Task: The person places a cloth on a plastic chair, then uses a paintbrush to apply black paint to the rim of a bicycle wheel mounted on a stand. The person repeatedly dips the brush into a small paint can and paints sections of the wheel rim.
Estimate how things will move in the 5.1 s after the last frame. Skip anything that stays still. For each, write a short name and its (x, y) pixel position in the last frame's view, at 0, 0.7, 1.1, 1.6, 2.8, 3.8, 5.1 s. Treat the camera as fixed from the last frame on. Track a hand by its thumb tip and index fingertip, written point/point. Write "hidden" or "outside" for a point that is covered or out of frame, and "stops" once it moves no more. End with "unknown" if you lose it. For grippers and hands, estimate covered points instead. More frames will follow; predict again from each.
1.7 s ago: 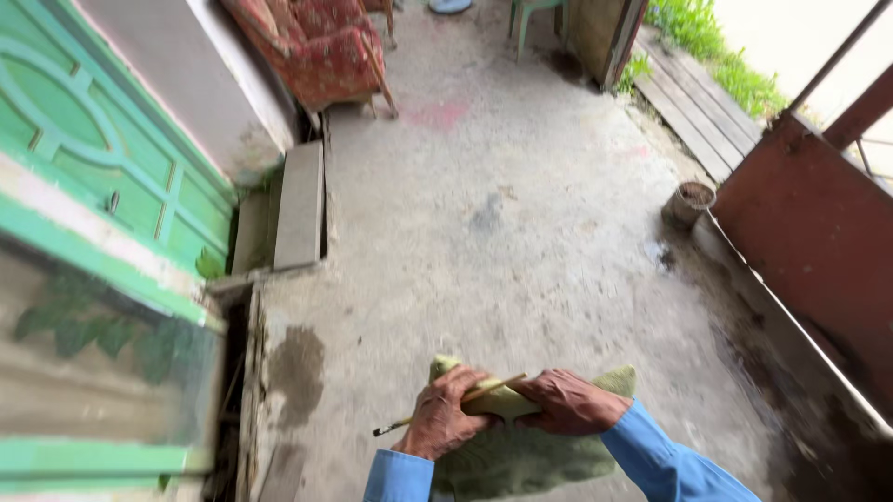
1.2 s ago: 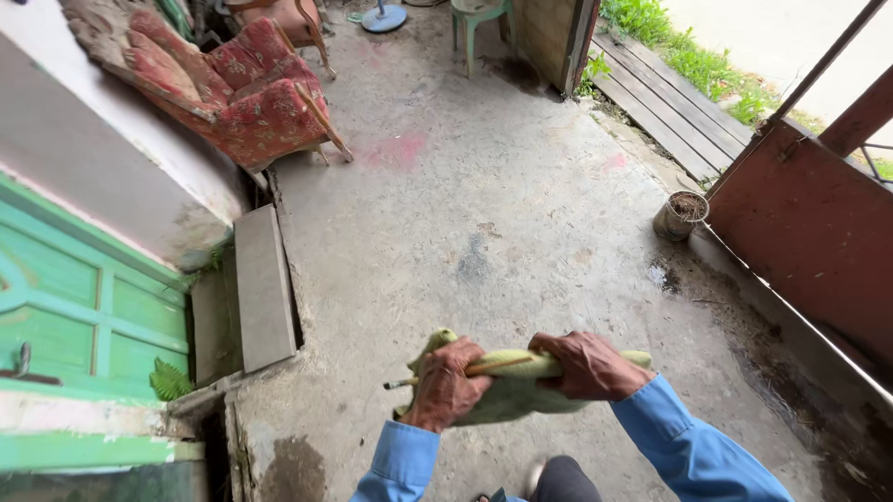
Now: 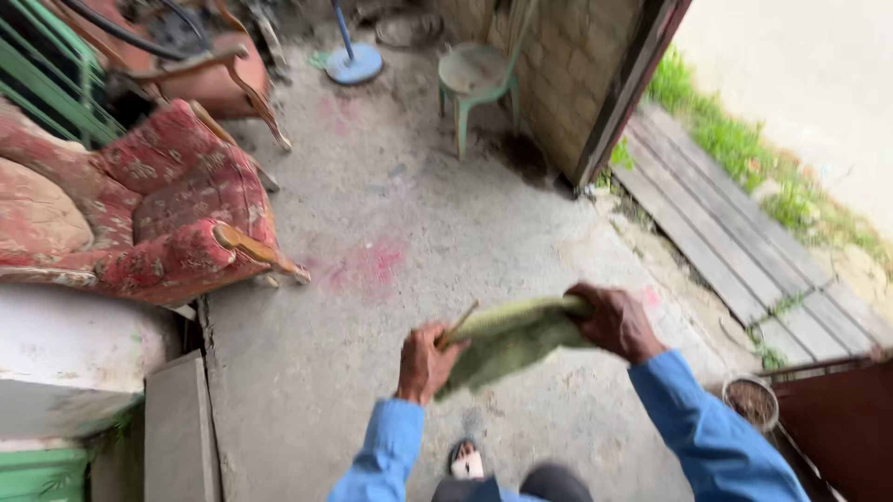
green folded cloth: (511, 342) (492, 137) (476, 76) (466, 27) outside (436, 5) outside
wooden-handled paintbrush: (444, 336) (436, 177) (435, 121) (438, 74) (363, 30) outside outside
left hand: (466, 343)/(453, 340) (448, 181)/(434, 187) (446, 123)/(436, 126) (443, 76)/(438, 78) (373, 27)/(361, 28) outside outside
right hand: (574, 318)/(567, 297) (523, 148)/(521, 144) (506, 91)/(506, 86) (496, 48)/(496, 47) (500, 21)/(499, 21) (470, 19)/(470, 23) outside

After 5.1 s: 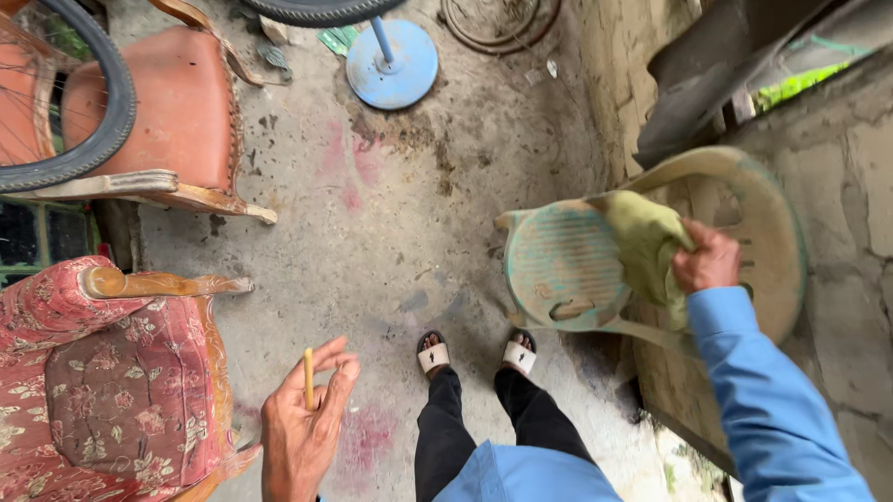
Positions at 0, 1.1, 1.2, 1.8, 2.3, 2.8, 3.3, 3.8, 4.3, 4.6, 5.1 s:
green folded cloth: (649, 251) (566, 255) (566, 255) (566, 255) (566, 255) (492, 227) (441, 173) (459, 168) (459, 168) (463, 171) (452, 159)
wooden-handled paintbrush: (308, 388) (367, 360) (374, 351) (412, 338) (413, 335) (370, 333) (288, 281) (387, 188) (573, 122) (629, 194) (695, 279)
pale green plastic chair: (645, 262) (645, 262) (648, 254) (647, 256) (634, 256) (590, 214) (510, 219) (515, 211) stops
left hand: (349, 369)/(337, 344) (403, 342)/(387, 324) (410, 336)/(394, 318) (442, 330)/(428, 317) (441, 330)/(428, 319) (393, 328)/(385, 321) (301, 274)/(309, 274) (407, 183)/(427, 193) (435, 154)/(426, 165) (435, 180)/(422, 193) (419, 186)/(414, 194)
right hand: (673, 232)/(674, 217) (708, 256)/(731, 229) (736, 278)/(771, 251) (734, 269)/(783, 284) (703, 270)/(705, 273) (654, 209)/(656, 212) (531, 246)/(533, 251) (426, 251)/(429, 226) (596, 172)/(599, 137) (670, 272)/(683, 262) (654, 298)/(662, 299)

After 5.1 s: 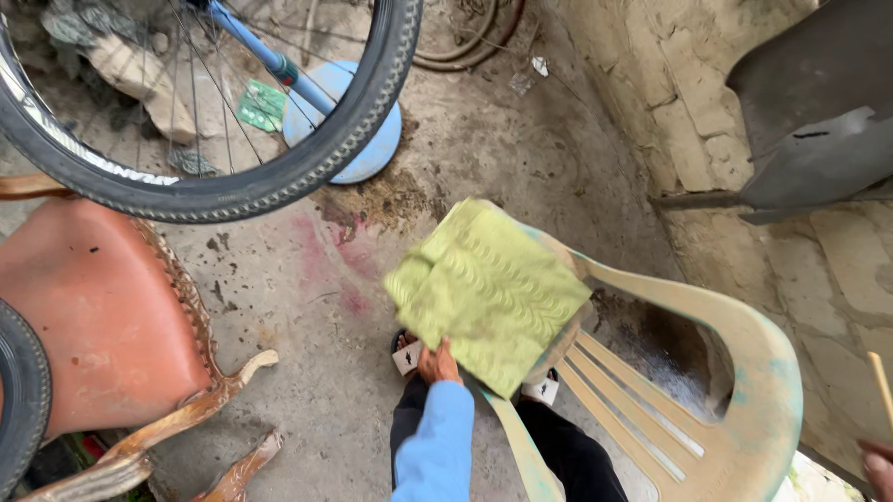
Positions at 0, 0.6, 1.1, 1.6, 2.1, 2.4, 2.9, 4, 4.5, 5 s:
green folded cloth: (486, 294) (481, 292) (506, 297) (506, 297) (506, 297) (506, 297) (506, 297) (506, 297) (506, 297) hidden
wooden-handled paintbrush: (885, 397) (794, 399) (760, 408) hidden hidden hidden hidden outside outside outside
left hand: (445, 322)/(439, 326) (440, 321)/(430, 328) (469, 266)/(467, 276) outside (806, 393)/(757, 321) outside/(866, 385) outside outside outside (50, 58)/(3, 49)
right hand: (831, 431)/(837, 423) (780, 416)/(782, 411) (759, 430)/(761, 425) unknown

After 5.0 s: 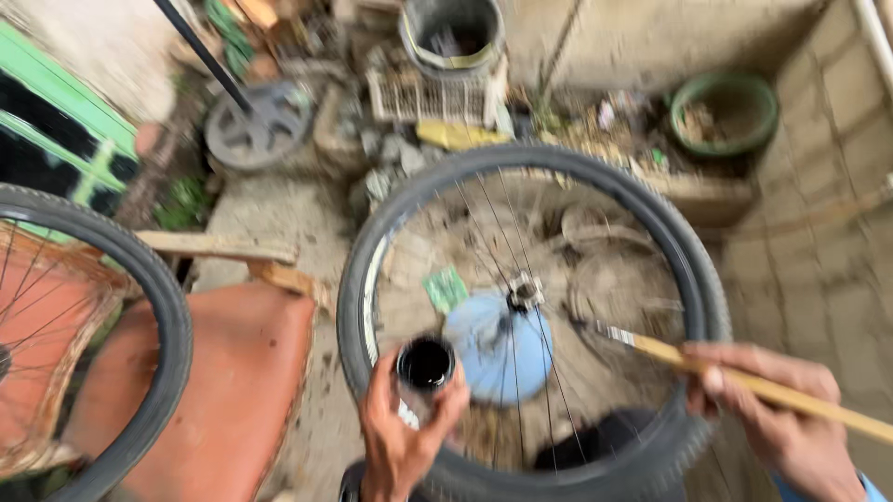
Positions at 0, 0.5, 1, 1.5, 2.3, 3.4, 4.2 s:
wooden-handled paintbrush: (739, 379) (736, 408) (728, 401) (704, 386) (754, 429) (717, 362) (680, 395)
small can of black paint: (426, 370) (465, 409) (498, 377) (534, 386) (580, 423) (481, 381) (437, 438)
left hand: (458, 385)/(429, 346) (493, 425)/(471, 401) (521, 397)/(494, 365) (560, 404)/(520, 355) (606, 446)/(564, 383) (511, 396)/(470, 352) (469, 438)/(429, 410)
right hand: (716, 372)/(694, 347) (739, 425)/(719, 396) (694, 395)/(685, 373) (692, 388)/(682, 374) (657, 433)/(649, 418) (687, 351)/(662, 338) (615, 377)/(603, 359)

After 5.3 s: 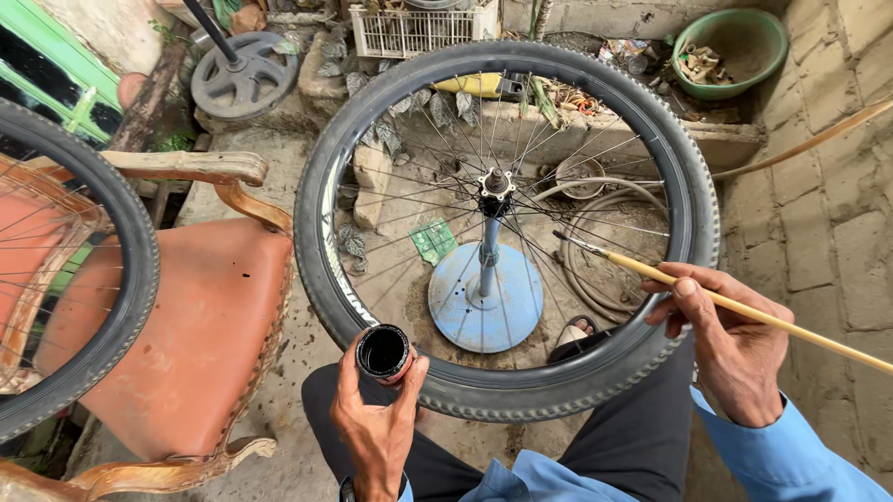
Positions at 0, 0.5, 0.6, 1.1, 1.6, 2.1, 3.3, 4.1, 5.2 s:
wooden-handled paintbrush: (719, 300) (707, 303) (704, 305) (676, 300) (636, 285) (614, 281) (638, 318) (657, 319) (653, 314)
small can of black paint: (385, 356) (383, 347) (385, 346) (396, 339) (402, 342) (405, 346) (398, 347) (409, 328) (387, 272)
left hand: (420, 360)/(378, 334) (418, 352)/(377, 326) (419, 351)/(377, 325) (431, 347)/(381, 319) (436, 349)/(384, 321) (440, 354)/(389, 324) (432, 355)/(384, 324) (443, 339)/(395, 308) (420, 284)/(379, 254)
right hand: (686, 279)/(669, 264) (671, 279)/(660, 263) (662, 282)/(652, 263) (609, 276)/(604, 261) (575, 273)/(570, 256) (555, 272)/(551, 258) (567, 310)/(562, 295) (579, 310)/(576, 297) (576, 312)/(567, 299)

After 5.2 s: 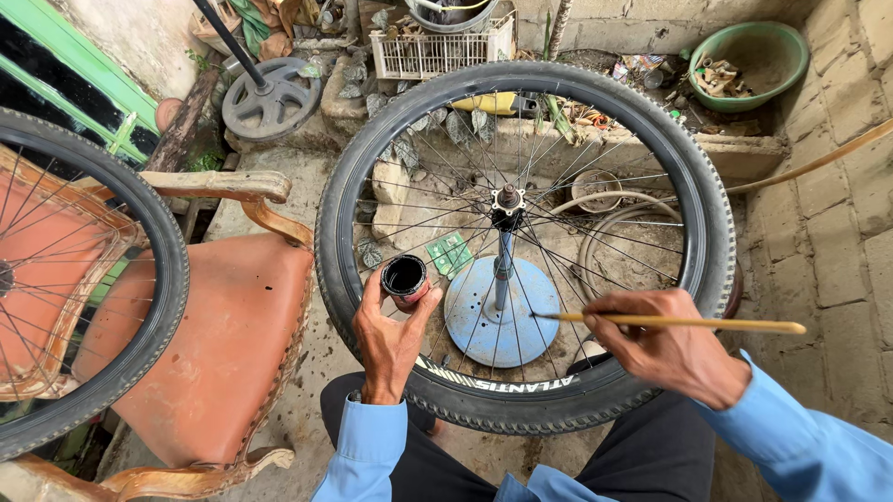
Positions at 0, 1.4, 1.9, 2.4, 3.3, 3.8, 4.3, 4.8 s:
wooden-handled paintbrush: (667, 321) (715, 335) (734, 341) (743, 335) (722, 323) (680, 298) (666, 276) (682, 300)
small can of black paint: (406, 280) (432, 274) (427, 278) stops
left hand: (437, 292)/(398, 264) (461, 287)/(426, 256) (458, 290)/(422, 261) stops
right hand: (590, 319)/(581, 307) (628, 340)/(614, 330) (644, 355)/(628, 346) (650, 354)/(634, 346) (638, 348)/(624, 338) (607, 300)/(597, 288) (595, 275)/(590, 263) (609, 303)/(600, 293)

